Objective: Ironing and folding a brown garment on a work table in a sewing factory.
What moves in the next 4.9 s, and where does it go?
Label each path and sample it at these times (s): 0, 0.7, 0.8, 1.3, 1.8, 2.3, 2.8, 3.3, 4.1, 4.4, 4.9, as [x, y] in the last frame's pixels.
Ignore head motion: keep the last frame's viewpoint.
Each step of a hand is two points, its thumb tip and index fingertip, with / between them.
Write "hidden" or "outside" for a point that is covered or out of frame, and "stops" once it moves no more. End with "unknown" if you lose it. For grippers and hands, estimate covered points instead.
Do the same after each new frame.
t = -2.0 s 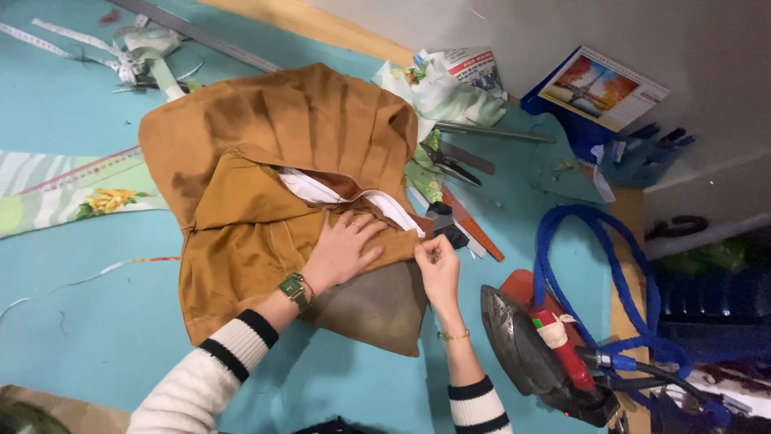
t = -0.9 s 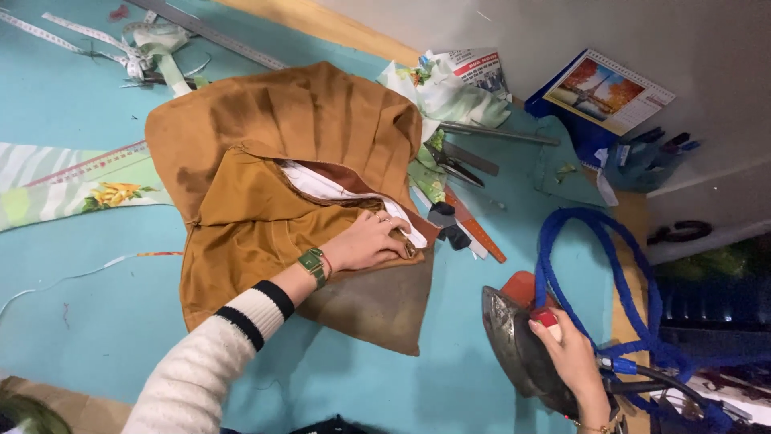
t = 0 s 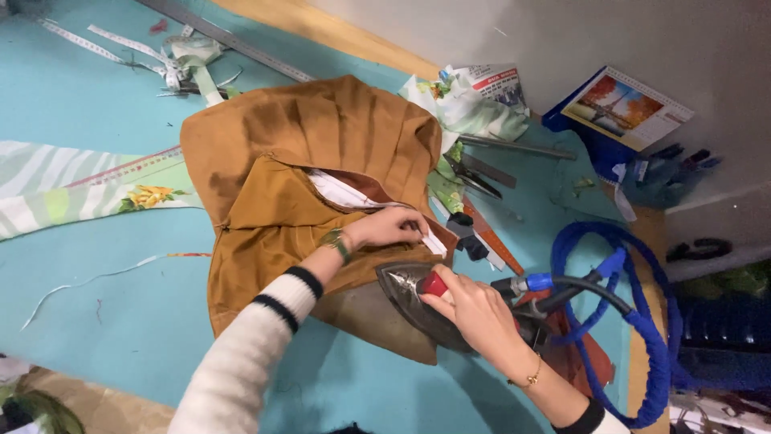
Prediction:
brown pleated garment: [316, 199] [312, 201] [311, 201] [311, 202] [312, 199] [313, 200] [313, 199] [312, 198] [309, 195] [316, 196] [305, 185]
steam iron with red handle and blue hose: [452, 311] [410, 303] [411, 303] [424, 310] [402, 305] [410, 309] [503, 342] [564, 359] [563, 345] [568, 353] [568, 353]
left hand: [421, 236]/[427, 236] [332, 312]/[328, 270] [333, 311]/[327, 268] [334, 301]/[332, 275] [314, 276]/[329, 264] [307, 273]/[324, 262] [312, 283]/[328, 268] [313, 292]/[329, 267] [296, 296]/[323, 277] [290, 286]/[316, 269] [208, 255]/[245, 262]
right hand: [424, 300]/[437, 273] [395, 300]/[405, 268] [393, 297]/[410, 276] [416, 304]/[424, 278] [385, 304]/[408, 286] [391, 306]/[415, 284] [491, 308]/[506, 321] [565, 330]/[574, 328] [568, 305]/[571, 316] [460, 296]/[453, 280] [430, 252]/[437, 228]

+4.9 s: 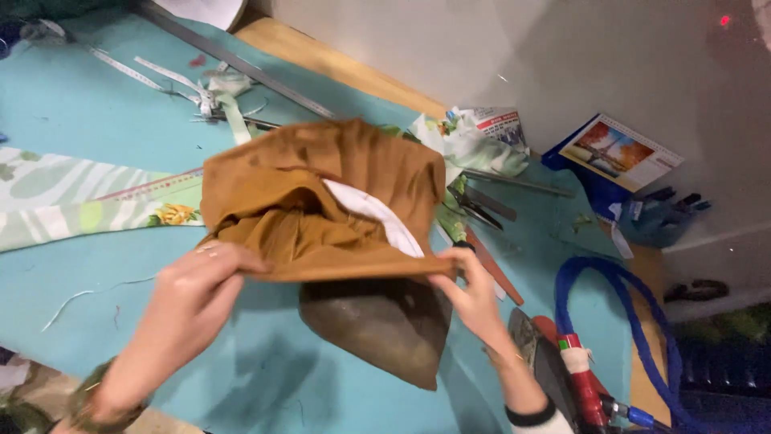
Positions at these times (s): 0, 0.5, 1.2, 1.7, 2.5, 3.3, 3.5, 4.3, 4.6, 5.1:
brown pleated garment: [323, 207] [320, 255] [328, 255] [323, 252] [330, 256] [331, 223] [329, 227] stops
steam iron with red handle and blue hose: [564, 380] [564, 380] [564, 380] [564, 380] [564, 380] [564, 380] [564, 380] [557, 372] [558, 372] [491, 356]
left hand: [234, 265]/[267, 273] [276, 233]/[286, 215] [387, 288]/[388, 283] [394, 304]/[394, 292] [342, 303]/[354, 282] [354, 311]/[383, 300] [376, 338]/[377, 309] [405, 311]/[432, 295] [419, 298]/[426, 302] [412, 297]/[422, 296]
right hand: [433, 276]/[441, 253] [409, 299]/[412, 289] [408, 305]/[419, 307] [409, 309]/[417, 314] [437, 298]/[433, 291] [435, 293]/[432, 286] [432, 301]/[429, 290] [561, 344]/[577, 340] [552, 348]/[557, 331] [477, 348]/[481, 321]

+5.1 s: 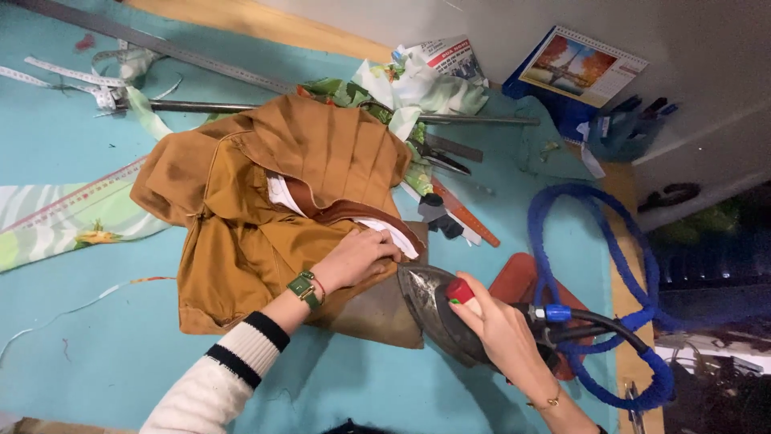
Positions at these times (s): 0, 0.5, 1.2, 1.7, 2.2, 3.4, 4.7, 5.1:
brown pleated garment: [277, 211] [275, 209] [277, 208] [276, 210] [277, 210] [305, 214] [188, 276] [197, 280]
steam iron with red handle and blue hose: [464, 319] [436, 312] [441, 318] [453, 317] [435, 313] hidden hidden hidden
left hand: [386, 265]/[396, 262] [372, 259]/[369, 251] [370, 264]/[383, 256] [368, 270]/[391, 253] [363, 266]/[385, 258] [390, 279]/[391, 275] [259, 329]/[268, 305] [258, 346]/[274, 334]
right hand: [456, 307]/[457, 277] [433, 295]/[431, 276] [436, 309]/[444, 292] [445, 302]/[454, 284] [428, 299]/[442, 296] unknown

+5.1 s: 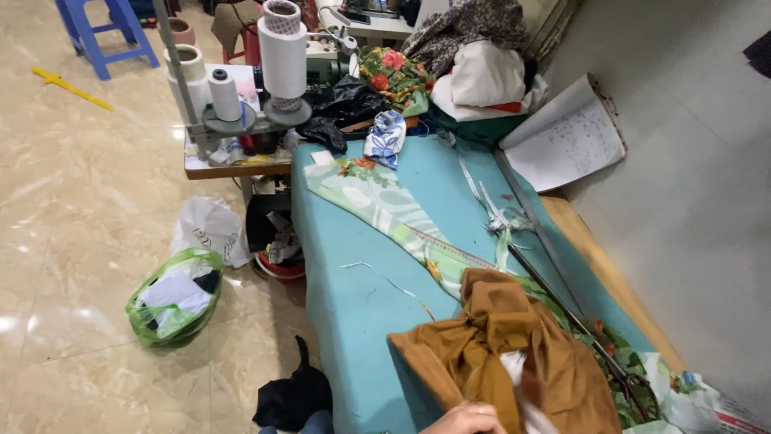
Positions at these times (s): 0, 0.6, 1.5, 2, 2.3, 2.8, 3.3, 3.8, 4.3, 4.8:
brown pleated garment: [506, 362] [482, 390] [501, 379] [691, 278] [743, 324] [536, 370] [551, 365] [552, 364] [560, 361] [673, 371]
left hand: outside outside/[405, 433] [426, 421]/[425, 397] [722, 97]/[667, 113] [723, 213]/[730, 212] [496, 359]/[501, 346] outside [548, 418]/[556, 403] [562, 420]/[557, 409] [732, 310]/[719, 314]

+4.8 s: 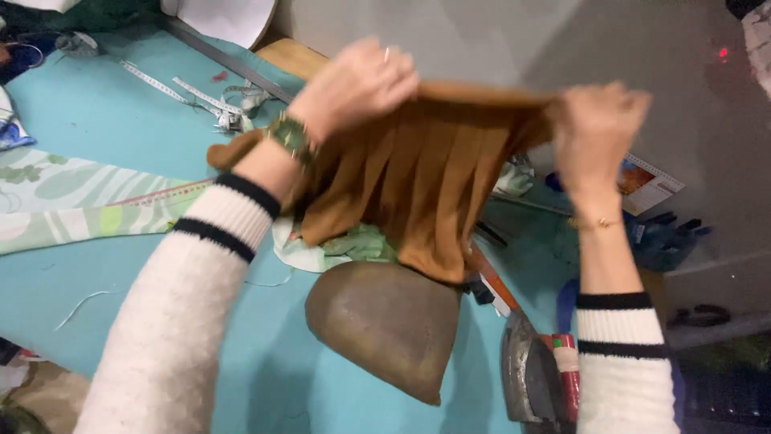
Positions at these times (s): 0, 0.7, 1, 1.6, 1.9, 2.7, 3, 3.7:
brown pleated garment: [404, 169] [374, 231] [376, 227] [374, 220] [371, 218] stops
left hand: [403, 79]/[398, 90] [340, 312]/[345, 314] [363, 327]/[360, 326] [395, 336]/[406, 310] [391, 337]/[402, 312] [399, 324]/[397, 314] [402, 327]/[397, 321] [405, 319]/[424, 311]
right hand: [561, 112]/[554, 116] [461, 322]/[452, 315] [441, 329]/[447, 319] [408, 265]/[412, 263] [456, 301]/[454, 290] [421, 337]/[429, 335] [425, 329]/[430, 327] [446, 300]/[446, 306]

